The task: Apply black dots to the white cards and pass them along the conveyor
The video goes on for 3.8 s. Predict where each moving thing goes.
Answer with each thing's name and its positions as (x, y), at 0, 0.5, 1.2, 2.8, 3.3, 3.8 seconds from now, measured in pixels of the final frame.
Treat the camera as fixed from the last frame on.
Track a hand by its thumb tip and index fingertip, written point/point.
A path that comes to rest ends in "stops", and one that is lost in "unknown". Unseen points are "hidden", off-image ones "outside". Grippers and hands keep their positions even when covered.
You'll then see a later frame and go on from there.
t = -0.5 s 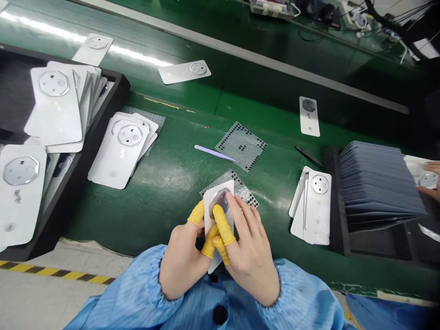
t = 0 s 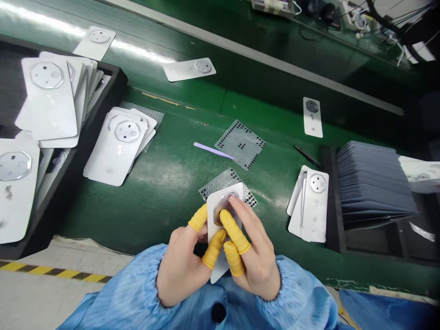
white card with round camera ring: (223, 229) (223, 232) (223, 232) (316, 215) stops
white card with round camera ring: (313, 117) (313, 117) (313, 117) (328, 107) (292, 136) (203, 207)
clear sheet of black dots: (229, 188) (229, 188) (229, 188) hidden hidden (261, 204)
left hand: (220, 240)/(224, 240) (219, 242)/(227, 226) (229, 215)/(227, 218) (319, 107)/(303, 97) unknown
right hand: (232, 247)/(227, 216) (229, 239)/(220, 213) (228, 219)/(241, 188) unknown

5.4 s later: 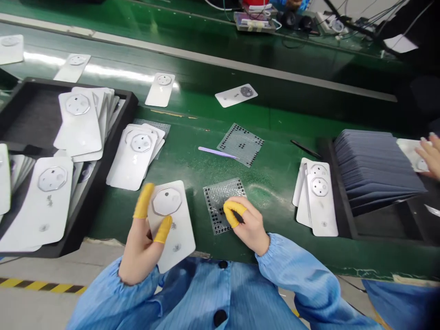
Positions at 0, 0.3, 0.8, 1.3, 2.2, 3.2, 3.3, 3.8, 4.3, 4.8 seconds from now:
white card with round camera ring: (171, 225) (211, 231) (217, 231) (204, 215) (213, 231) (214, 231) (214, 231) (207, 222) (220, 223) (218, 224)
clear sheet of black dots: (225, 205) (226, 190) (226, 190) (226, 190) (222, 199) (225, 201) (224, 201) (226, 183) stops
left hand: (178, 220)/(156, 188) (215, 231)/(209, 201) (213, 230)/(206, 198) (197, 213)/(170, 182) (219, 221)/(224, 216) (218, 220)/(224, 217) (219, 220)/(225, 216) (208, 223)/(199, 196) (224, 228)/(224, 214) (223, 225)/(221, 211)
right hand: (228, 212)/(223, 208) (228, 226)/(213, 220) (224, 236)/(219, 220) (231, 225)/(228, 203) (230, 222)/(221, 215) (229, 221)/(220, 214) (227, 216)/(221, 210) (225, 219)/(216, 209) (223, 229)/(216, 209) (222, 228)/(216, 201)

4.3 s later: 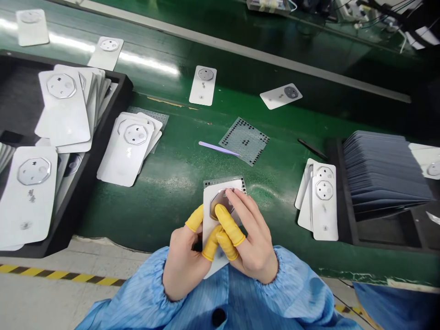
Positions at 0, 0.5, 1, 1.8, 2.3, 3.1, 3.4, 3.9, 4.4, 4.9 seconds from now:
white card with round camera ring: (220, 226) (218, 227) (325, 201) (326, 206) stops
white card with round camera ring: (281, 96) (281, 96) (281, 96) (278, 93) (193, 190) (215, 204) (184, 198) (221, 205) (220, 204) (227, 211)
clear sheet of black dots: (228, 186) (228, 186) (228, 186) (230, 204) (235, 194) (226, 204) (230, 198) (235, 188) stops
left hand: (225, 234)/(225, 219) (223, 230)/(222, 215) (233, 174)/(229, 172) (281, 101)/(275, 89) (190, 196)/(192, 195) (217, 215)/(221, 210) (187, 210)/(156, 181) (225, 225)/(211, 193) (224, 227)/(210, 194) (224, 224)/(217, 194)
right hand: (224, 236)/(217, 214) (222, 234)/(218, 206) (327, 193)/(336, 177) (236, 223)/(234, 220) (243, 218)/(243, 204) (227, 206)/(221, 204) (232, 206)/(227, 198) (228, 220)/(225, 198) (228, 219)/(227, 194) (241, 210)/(254, 183)

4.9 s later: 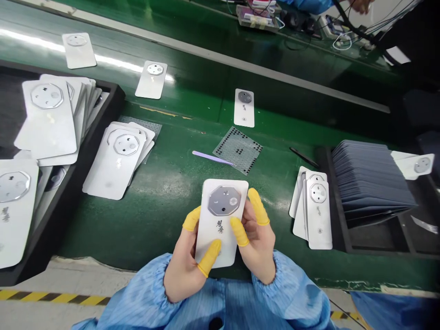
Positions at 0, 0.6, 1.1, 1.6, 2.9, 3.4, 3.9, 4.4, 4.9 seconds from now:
white card with round camera ring: (221, 223) (206, 227) (199, 228) (191, 231) (151, 218) (203, 245) (209, 260) (204, 242) (205, 242)
clear sheet of black dots: (227, 200) (227, 200) (227, 200) (227, 200) (222, 209) (225, 208) (225, 207) (225, 205) (231, 195)
left hand: (217, 239)/(209, 207) (207, 224)/(205, 218) (201, 223)/(197, 217) (199, 227)/(190, 221) (160, 206)/(158, 201) (215, 226)/(219, 219) (220, 239)/(221, 229) (207, 225)/(214, 219) (204, 242)/(213, 227)
right hand: (234, 224)/(246, 195) (213, 228)/(212, 210) (207, 226)/(212, 200) (204, 228)/(210, 203) (219, 225)/(214, 208) (226, 231)/(220, 218) (224, 228)/(213, 222) (224, 208)/(219, 206) (220, 232)/(208, 220)

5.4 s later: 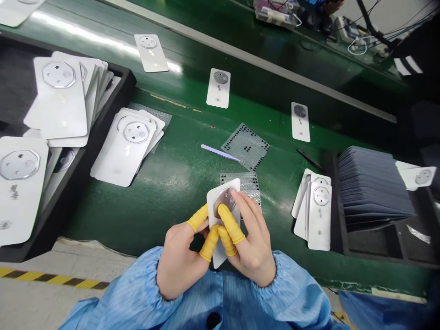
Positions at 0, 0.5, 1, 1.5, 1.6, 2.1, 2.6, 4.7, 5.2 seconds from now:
white card with round camera ring: (223, 223) (225, 227) (231, 231) (225, 241) (226, 241) (225, 245) (215, 226) outside (135, 303)
white card with round camera ring: (300, 122) (300, 122) (300, 122) (300, 122) (300, 122) (300, 122) (300, 122) (258, 94) (116, 154)
left hand: (210, 232)/(219, 221) (217, 236)/(225, 228) (222, 231)/(230, 219) (228, 229)/(235, 223) (226, 228)/(236, 221) (230, 243)/(230, 231) (221, 204)/(221, 201) unknown
right hand: (225, 232)/(219, 212) (232, 245)/(224, 219) (246, 223)/(249, 202) (239, 227)/(247, 207) (238, 226)/(248, 206) (234, 229)/(243, 211) (230, 216)/(240, 196) (265, 98)/(267, 91) unknown

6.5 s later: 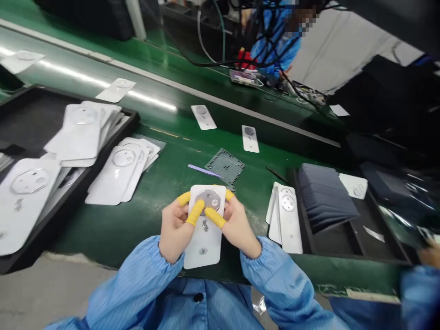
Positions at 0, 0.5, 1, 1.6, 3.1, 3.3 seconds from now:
white card with round camera ring: (205, 225) (286, 221) stops
white card with round camera ring: (250, 138) (250, 138) (244, 137) (189, 193) (172, 217) (200, 224)
clear sheet of black dots: (219, 209) (219, 209) (219, 209) (212, 203) (215, 209) (223, 195)
left hand: (212, 203)/(204, 193) (243, 151)/(242, 140) (250, 138)/(245, 133) (207, 193)/(204, 191) (178, 219)/(156, 193) (200, 224)/(190, 200)
right hand: (205, 209)/(210, 190) (285, 206)/(294, 191) (260, 227)/(262, 209) (228, 217)/(228, 207) (213, 214)/(209, 202) (216, 210)/(210, 200)

